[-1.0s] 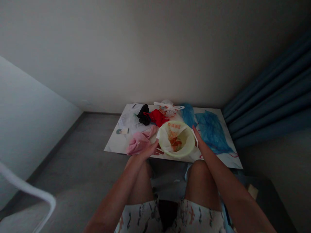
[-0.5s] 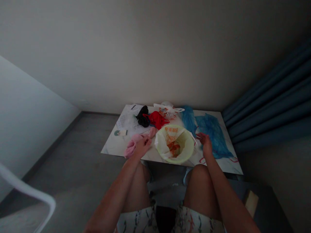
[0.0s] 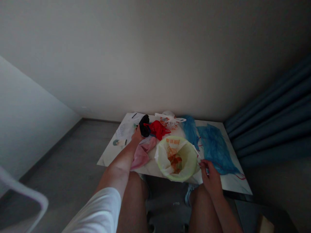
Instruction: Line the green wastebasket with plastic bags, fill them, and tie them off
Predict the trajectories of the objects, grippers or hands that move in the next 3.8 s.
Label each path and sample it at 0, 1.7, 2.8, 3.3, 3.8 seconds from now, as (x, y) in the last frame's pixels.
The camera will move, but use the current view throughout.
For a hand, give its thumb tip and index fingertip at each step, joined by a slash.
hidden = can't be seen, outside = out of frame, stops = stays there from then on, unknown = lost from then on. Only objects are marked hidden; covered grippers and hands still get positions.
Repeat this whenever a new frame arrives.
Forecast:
black cloth: (144, 126) (172, 186) (180, 181) (182, 179) (182, 179)
left hand: (146, 136)/(139, 126) (175, 163)/(176, 154) unknown
right hand: (200, 164)/(200, 162) (185, 168)/(174, 160) (214, 192)/(209, 185) (210, 190)/(207, 186) (205, 182)/(203, 181)

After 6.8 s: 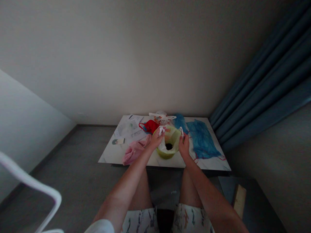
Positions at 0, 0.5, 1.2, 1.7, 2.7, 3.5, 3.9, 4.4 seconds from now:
white plastic bag with orange print: (169, 140) (166, 141) (168, 141) (165, 143) (162, 147) stops
left hand: (164, 132)/(165, 128) (170, 139)/(169, 133) (169, 135)/(172, 135) (167, 134)/(170, 133) unknown
right hand: (181, 136)/(181, 134) (173, 142)/(170, 139) (178, 144)/(179, 140) (173, 144)/(179, 136) (166, 135)/(163, 131) (166, 130)/(167, 131) (168, 137)/(168, 138) (168, 140)/(167, 136)

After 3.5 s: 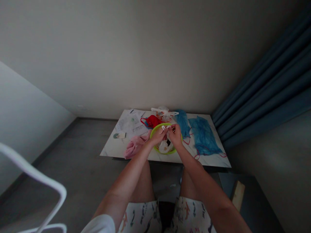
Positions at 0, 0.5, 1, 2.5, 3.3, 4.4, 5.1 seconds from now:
white plastic bag with orange print: (165, 142) (165, 142) (166, 142) (166, 142) (165, 142) (154, 97) (157, 110)
right hand: (170, 127)/(171, 128) (172, 134)/(172, 134) (172, 137)/(170, 133) (185, 137)/(187, 139) (165, 142)/(166, 132) (159, 91)/(161, 89) (157, 107)/(159, 103)

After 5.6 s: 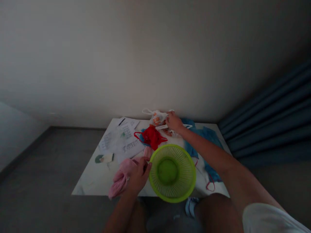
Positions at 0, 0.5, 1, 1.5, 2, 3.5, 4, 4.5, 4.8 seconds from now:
blue drawstring plastic bag: (210, 146) (219, 155) (265, 189) hidden hidden outside (168, 204) (169, 196) (172, 186)
left hand: (151, 164)/(150, 162) (150, 163)/(150, 162) (157, 179)/(158, 181) outside/(212, 220) unknown
right hand: (167, 119)/(166, 114) (218, 176)/(222, 172) (238, 159)/(242, 165) outside unknown

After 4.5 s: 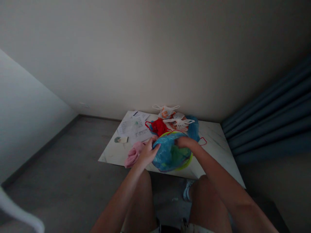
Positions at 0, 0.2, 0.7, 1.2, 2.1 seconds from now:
blue drawstring plastic bag: (170, 152) (172, 150) (177, 157) (178, 156) (175, 155)
left hand: (160, 144)/(158, 143) (157, 144)/(156, 144) (164, 153)/(160, 148) (181, 139)/(181, 137) (160, 141)/(161, 142)

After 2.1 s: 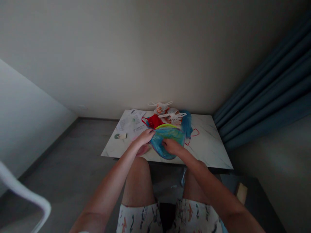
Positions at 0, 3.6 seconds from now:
left hand: (155, 131)/(156, 132) (151, 145)/(151, 139)
right hand: (163, 144)/(163, 146) (181, 126)/(179, 126)

